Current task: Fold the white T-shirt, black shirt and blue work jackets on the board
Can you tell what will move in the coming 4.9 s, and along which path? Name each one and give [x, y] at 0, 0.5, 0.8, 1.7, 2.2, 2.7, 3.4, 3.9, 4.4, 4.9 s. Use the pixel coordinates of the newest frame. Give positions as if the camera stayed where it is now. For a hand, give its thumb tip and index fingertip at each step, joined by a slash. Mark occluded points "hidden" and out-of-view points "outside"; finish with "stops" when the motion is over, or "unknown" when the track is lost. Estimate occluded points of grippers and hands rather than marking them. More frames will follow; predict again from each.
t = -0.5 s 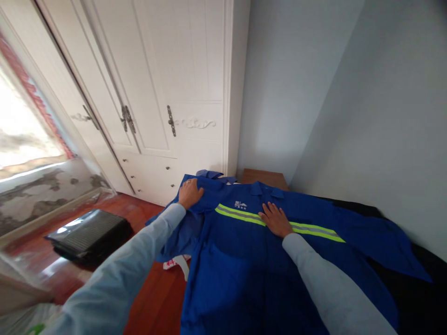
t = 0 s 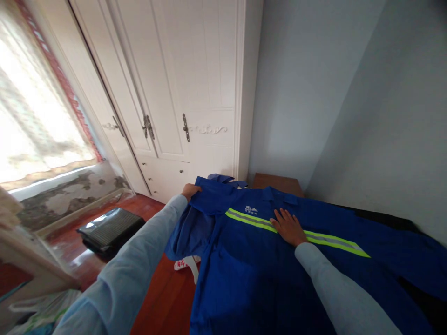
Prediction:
blue work jacket with reflective stripe: [274, 265] [273, 272] [277, 271] [269, 254] [276, 255] [283, 264] [271, 261] [272, 257] [268, 260] [268, 260]
left hand: [201, 189]/[200, 190] [268, 223]/[271, 221] [240, 236]/[241, 211] [210, 219]/[213, 210] [229, 221]/[233, 214] [232, 226]/[224, 211] [236, 221]/[235, 213] [236, 226]/[236, 219] [243, 235]/[237, 219] [243, 236]/[238, 220]
right hand: [272, 220]/[275, 211] [272, 220]/[275, 211] [275, 215]/[274, 210] [234, 188]/[234, 188] [237, 184]/[239, 183] [247, 206]/[252, 206] [235, 206]/[227, 205] [230, 198]/[230, 201] [227, 208]/[224, 202] [233, 210]/[234, 199]

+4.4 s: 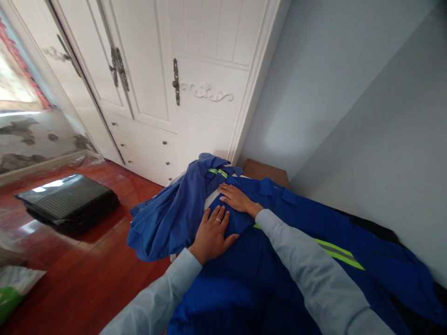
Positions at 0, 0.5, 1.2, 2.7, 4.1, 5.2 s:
left hand: [238, 235]/[231, 213] [236, 235]/[231, 215] [263, 228]/[258, 211] [297, 208]/[300, 206] [335, 226]/[331, 215] [240, 188]/[240, 183]
right hand: [220, 198]/[216, 189] [227, 201]/[228, 188] unknown

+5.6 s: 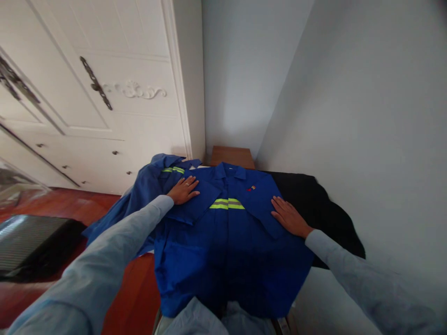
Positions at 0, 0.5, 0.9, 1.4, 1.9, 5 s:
blue work jacket with reflective stripe: [228, 234] [228, 234] [228, 234] [229, 232] [229, 232] [228, 259]
left hand: [198, 192]/[198, 181] [194, 222]/[200, 206] [176, 230]/[175, 212] [155, 241]/[155, 241] [160, 251]/[151, 253] [112, 299]/[111, 293]
right hand: [272, 213]/[270, 201] [272, 212]/[270, 200] [273, 211]/[272, 200] [274, 210]/[273, 200] [275, 211]/[272, 200] [367, 275]/[357, 262]

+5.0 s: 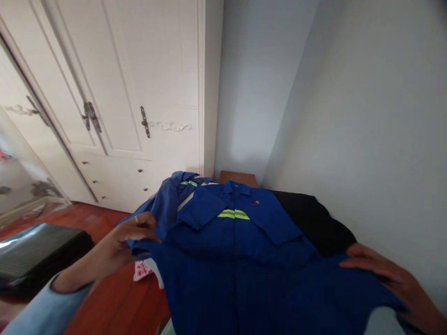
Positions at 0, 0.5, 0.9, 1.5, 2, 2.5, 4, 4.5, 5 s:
blue work jacket with reflective stripe: [235, 253] [241, 193] [237, 204] stops
left hand: [159, 240]/[158, 237] [202, 162]/[199, 167] [202, 181]/[199, 178] [205, 173]/[202, 170] [203, 180]/[204, 177] [237, 190]/[235, 186] [210, 212]/[209, 203] [229, 203]/[230, 196] [208, 198]/[202, 194]
right hand: [352, 259]/[347, 254] [281, 174]/[281, 176] [278, 194]/[279, 192] [278, 191]/[279, 193] [278, 193]/[279, 195] [238, 189]/[239, 186] [278, 220]/[280, 211] [227, 210]/[230, 199] [255, 218]/[258, 210]

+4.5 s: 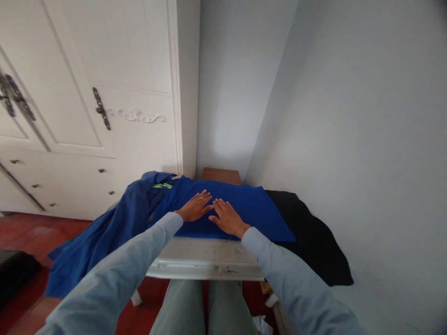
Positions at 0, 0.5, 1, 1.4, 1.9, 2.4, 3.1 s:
left hand: [211, 207]/[212, 199] [187, 203]/[180, 198] [201, 194]/[197, 188] [190, 192]/[179, 187] [224, 232]/[221, 215] [200, 233]/[197, 219] [201, 233]/[197, 219]
right hand: [209, 217]/[212, 203] [239, 221]/[242, 211] [221, 199]/[225, 192] [255, 204]/[259, 198] [232, 233]/[230, 219] [280, 238]/[274, 224] [280, 239]/[275, 226]

